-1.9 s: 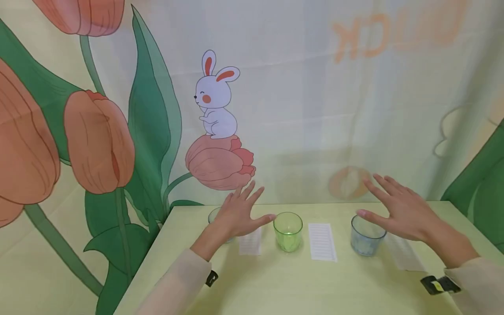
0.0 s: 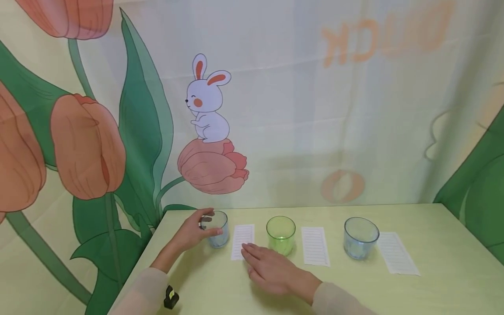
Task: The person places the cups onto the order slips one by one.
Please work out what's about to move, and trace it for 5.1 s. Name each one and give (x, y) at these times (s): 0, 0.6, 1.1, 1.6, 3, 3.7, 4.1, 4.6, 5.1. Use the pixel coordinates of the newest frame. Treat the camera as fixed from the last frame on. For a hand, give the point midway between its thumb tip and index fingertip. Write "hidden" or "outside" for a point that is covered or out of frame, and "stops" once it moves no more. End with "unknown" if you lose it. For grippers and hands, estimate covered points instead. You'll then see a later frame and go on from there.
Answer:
small blue glass cup: (217, 228) (216, 228) (217, 228) (227, 221) (242, 229) stops
left hand: (221, 214) (221, 215) (221, 215) (231, 209) (245, 216) (245, 217) (243, 214) (260, 208) (282, 215)

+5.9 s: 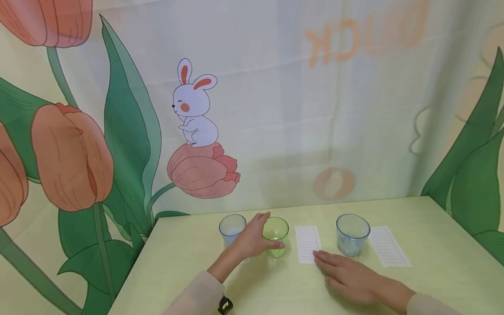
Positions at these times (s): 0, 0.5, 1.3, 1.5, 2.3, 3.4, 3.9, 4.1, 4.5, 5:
green glass cup: (276, 236) (276, 236) (279, 237) (286, 233) (308, 228) stops
left hand: (275, 222) (277, 223) (279, 224) (286, 221) (306, 216) (306, 218) (306, 218) (305, 217) (296, 208) (290, 205)
right hand: (314, 259) (314, 260) (314, 261) (314, 261) (314, 262) (314, 260) (314, 259) (316, 257) (318, 245) (327, 224)

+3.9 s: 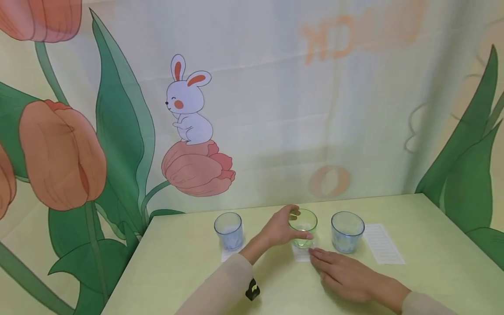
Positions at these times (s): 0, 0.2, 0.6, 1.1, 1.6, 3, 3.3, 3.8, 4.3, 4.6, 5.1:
left hand: (301, 216) (300, 215) (292, 206) (285, 203) (313, 208) (343, 217) stops
right hand: (309, 257) (311, 255) (313, 242) (322, 222) (346, 211) (380, 254) (381, 260) stops

